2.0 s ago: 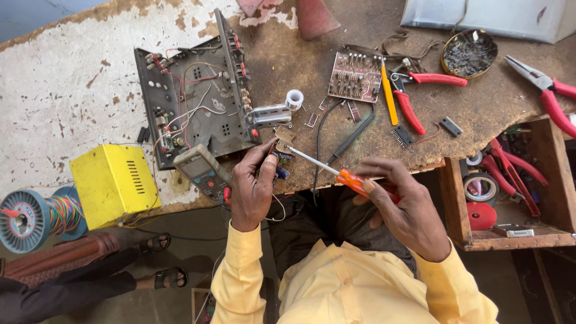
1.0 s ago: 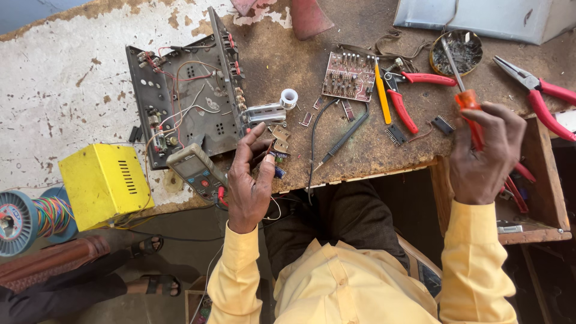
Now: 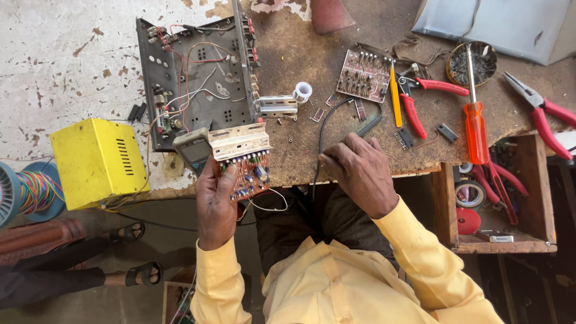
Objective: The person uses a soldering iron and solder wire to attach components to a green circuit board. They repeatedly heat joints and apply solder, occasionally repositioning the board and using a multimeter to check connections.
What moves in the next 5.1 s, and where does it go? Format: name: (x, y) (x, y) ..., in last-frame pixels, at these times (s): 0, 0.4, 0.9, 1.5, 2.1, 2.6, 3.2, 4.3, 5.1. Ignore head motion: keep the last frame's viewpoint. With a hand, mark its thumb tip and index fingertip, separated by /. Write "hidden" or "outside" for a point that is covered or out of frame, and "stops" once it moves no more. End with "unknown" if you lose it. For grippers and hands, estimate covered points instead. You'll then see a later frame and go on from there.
orange-handled screwdriver: (474, 112) (474, 112) (474, 112) (470, 116) (353, 186) (353, 187) (352, 188) (344, 193) (347, 187)
green circuit board: (247, 176) (260, 170) (268, 164) (277, 155) (278, 160) (279, 160) (280, 161) (279, 166) (277, 166)
beige metal heat sink: (239, 141) (249, 135) hidden hidden (288, 142) (291, 140) (291, 141) (289, 146) (289, 146)
left hand: (229, 172)/(230, 145) (239, 163)/(237, 138) (302, 147)/(296, 125) (289, 158)/(280, 132) (280, 173)/(284, 158) (278, 171)/(282, 153) (277, 166)/(283, 155) (279, 164)/(284, 157) (284, 163)/(287, 152)
right hand: (321, 162)/(328, 157) (303, 147)/(289, 134) (327, 138)/(312, 123) (461, 134)/(479, 124) (366, 204)/(369, 183) (369, 204)/(369, 186) (363, 203)/(367, 184) (357, 201)/(359, 186) (351, 199)/(355, 180)

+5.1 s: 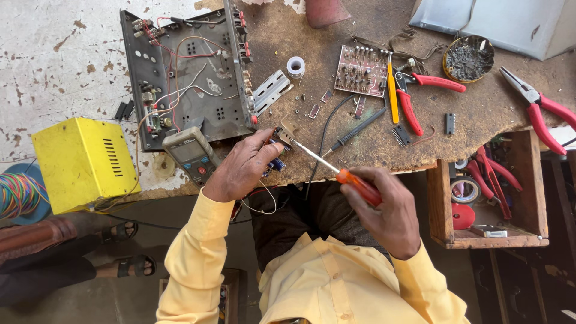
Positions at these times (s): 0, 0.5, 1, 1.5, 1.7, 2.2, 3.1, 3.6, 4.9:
orange-handled screwdriver: (346, 177) (456, 124) (503, 94) stops
green circuit board: (273, 156) (276, 150) (278, 150) (271, 154) (270, 154) (294, 151) (303, 149) (302, 145) (314, 158)
beige metal heat sink: (284, 135) (287, 131) (287, 134) (293, 125) (283, 125) (304, 115) (311, 111) (318, 115) (329, 92)
left hand: (280, 153)/(283, 141) (276, 150)/(283, 127) (280, 148)/(284, 123) (262, 121)/(289, 116) (272, 123)/(283, 114) (286, 123)/(289, 114) (288, 109)/(285, 113) (316, 164)/(280, 107) (323, 182)/(312, 120)
right hand: (348, 189)/(353, 170) (448, 139)/(469, 132) (392, 131)/(405, 114) (296, 145)/(299, 126) (300, 143)/(301, 130) (314, 136)/(316, 125) (317, 135)/(320, 122) (319, 134)/(323, 126) (390, 139)/(402, 129)

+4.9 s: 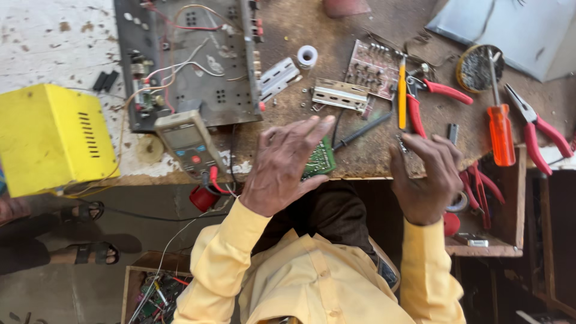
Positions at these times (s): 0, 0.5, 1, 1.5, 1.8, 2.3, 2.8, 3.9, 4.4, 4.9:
green circuit board: (317, 159) (299, 144) stops
red-handled wire cutter: (421, 97) (421, 97) (421, 97) (421, 97) (421, 97) (421, 97) (421, 97) (472, 101) (473, 224) (471, 225)
small tan wire spool: (149, 148) (149, 148) (147, 162) (299, 226) (307, 236) (337, 238) (369, 241) (336, 186) (415, 206) (411, 210)
left hand: (323, 184)/(326, 122) (196, 182)/(187, 173) (151, 160)/(145, 154) (310, 232)/(311, 220) (329, 245)/(325, 231) (366, 257)/(372, 250) (383, 246)/(389, 231) (362, 177)/(362, 173) (453, 212)/(458, 202) (448, 215)/(452, 205)
right hand: (393, 148)/(407, 139) (424, 187)/(432, 177) (427, 196)/(435, 197) (337, 234)/(334, 212) (344, 242)/(344, 234) (382, 260)/(389, 252) (393, 241)/(411, 234) (456, 125)/(487, 102) (452, 219)/(482, 195) (445, 218)/(480, 194)

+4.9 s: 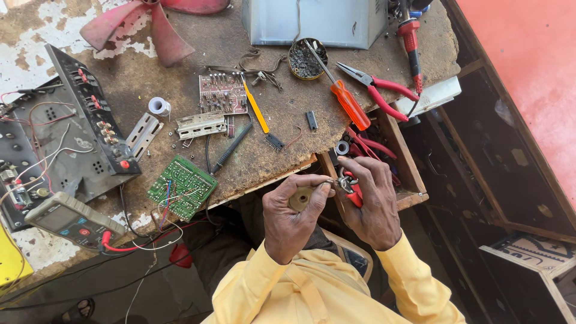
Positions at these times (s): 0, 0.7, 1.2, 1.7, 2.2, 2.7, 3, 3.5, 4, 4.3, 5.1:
red-handled wire cutter: (352, 187) (356, 161) (351, 184) (351, 164) (348, 158) (345, 162) (357, 166) (357, 169) (352, 169) (350, 168) (369, 177)
small tan wire spool: (303, 198) (298, 185) (293, 192) (291, 194) (288, 191) (297, 194) (273, 123) (274, 46) hidden hidden (229, 162)
left hand: (325, 188)/(326, 178) (320, 176)/(320, 170) (313, 188)/(308, 171) (313, 192)/(307, 181) (311, 190)/(304, 183) (313, 191)/(313, 192) (292, 117)/(287, 122) (280, 40)/(271, 41) (283, 41)/(275, 34) (280, 36)/(274, 32) (248, 149)/(247, 150)
right hand: (336, 190)/(343, 157) (330, 164)/(328, 160) (328, 196)/(322, 175) (326, 197)/(321, 185) (323, 195)/(321, 184) (330, 192)/(331, 184) (346, 167)/(355, 150) (343, 175)/(347, 164) (337, 171)/(341, 163) (337, 172)/(338, 163) (399, 37)/(420, 10)

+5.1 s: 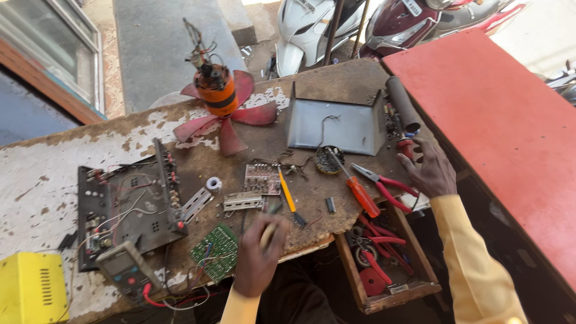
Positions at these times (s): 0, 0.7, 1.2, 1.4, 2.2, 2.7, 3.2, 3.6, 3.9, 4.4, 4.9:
small tan wire spool: (267, 236) (279, 293) (286, 281) (284, 257) (287, 275) (254, 251) (218, 227) (164, 317) (203, 310) (332, 303) hidden
red-handled soldering iron: (406, 148) (454, 291) outside (408, 291) (439, 292) (438, 291) (436, 295) (452, 294) (457, 301) (362, 287) (334, 279)
left hand: (283, 227)/(282, 228) (287, 290)/(287, 275) (302, 278)/(298, 267) (298, 254)/(294, 244) (302, 268)/(299, 261) (300, 294)/(293, 288) (232, 221)/(226, 208) (185, 303)/(177, 299) (227, 293)/(220, 291) (345, 309)/(348, 282) (340, 293)/(345, 282)
right hand: (402, 156)/(417, 140) (460, 295)/(444, 289) outside (413, 309)/(423, 293) (408, 290)/(419, 289) (409, 294)/(421, 296) (405, 291)/(416, 294) (440, 301)/(439, 292) (447, 307)/(445, 295) (367, 297)/(371, 282) (347, 293)/(345, 295)

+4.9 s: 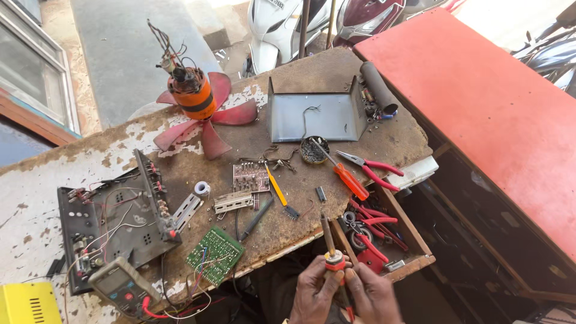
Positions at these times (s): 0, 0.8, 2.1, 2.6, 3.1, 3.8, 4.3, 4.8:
red-handled wire cutter: (367, 233) (407, 243) (405, 257) (403, 254) (401, 254) (406, 250) (405, 247) (388, 243)
red-handled soldering iron: (335, 262) (335, 282) (346, 289) (347, 288) (347, 289) (347, 290) (347, 293) (348, 263)
left hand: (342, 273)/(345, 262) (340, 297)/(333, 282) (350, 298)/(343, 281) (352, 298)/(345, 281) (352, 301)/(347, 283) (351, 303)/(347, 285) (352, 302)/(348, 285) (355, 277)/(352, 262)
right hand: (349, 273)/(347, 277) (402, 255)/(396, 225) (407, 272)/(389, 234) (402, 269)/(387, 239) (400, 269)/(382, 227) (402, 266)/(382, 228) (401, 263)/(384, 261) (357, 295)/(368, 273)

